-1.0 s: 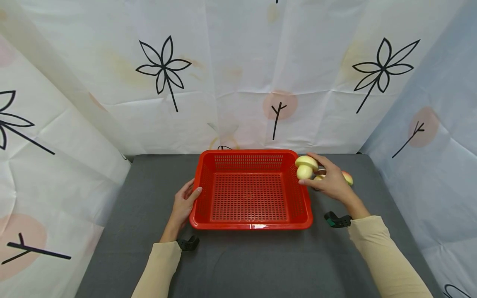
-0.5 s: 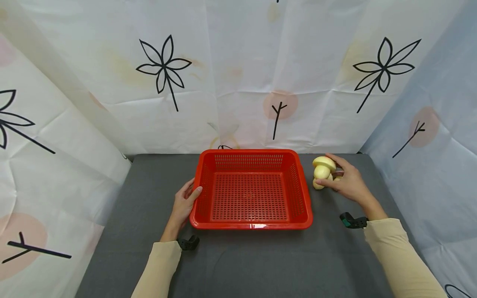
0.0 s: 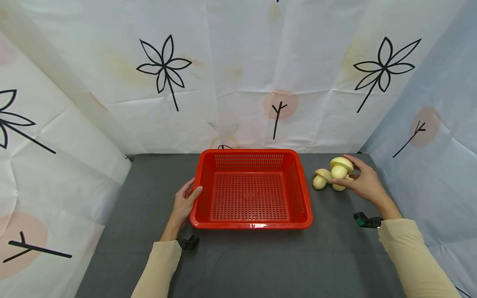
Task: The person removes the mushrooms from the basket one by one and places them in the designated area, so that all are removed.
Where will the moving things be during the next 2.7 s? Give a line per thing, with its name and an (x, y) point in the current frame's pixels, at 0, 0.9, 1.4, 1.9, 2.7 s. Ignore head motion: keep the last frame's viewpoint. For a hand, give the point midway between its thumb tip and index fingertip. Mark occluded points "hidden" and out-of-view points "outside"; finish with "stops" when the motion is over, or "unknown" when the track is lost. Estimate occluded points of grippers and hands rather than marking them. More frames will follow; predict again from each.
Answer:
pale yellow toy mushroom: (341, 167) (363, 174) (366, 182) (363, 188) (360, 183)
right hand: (340, 168) (363, 174) (366, 180) (363, 186) (361, 182)

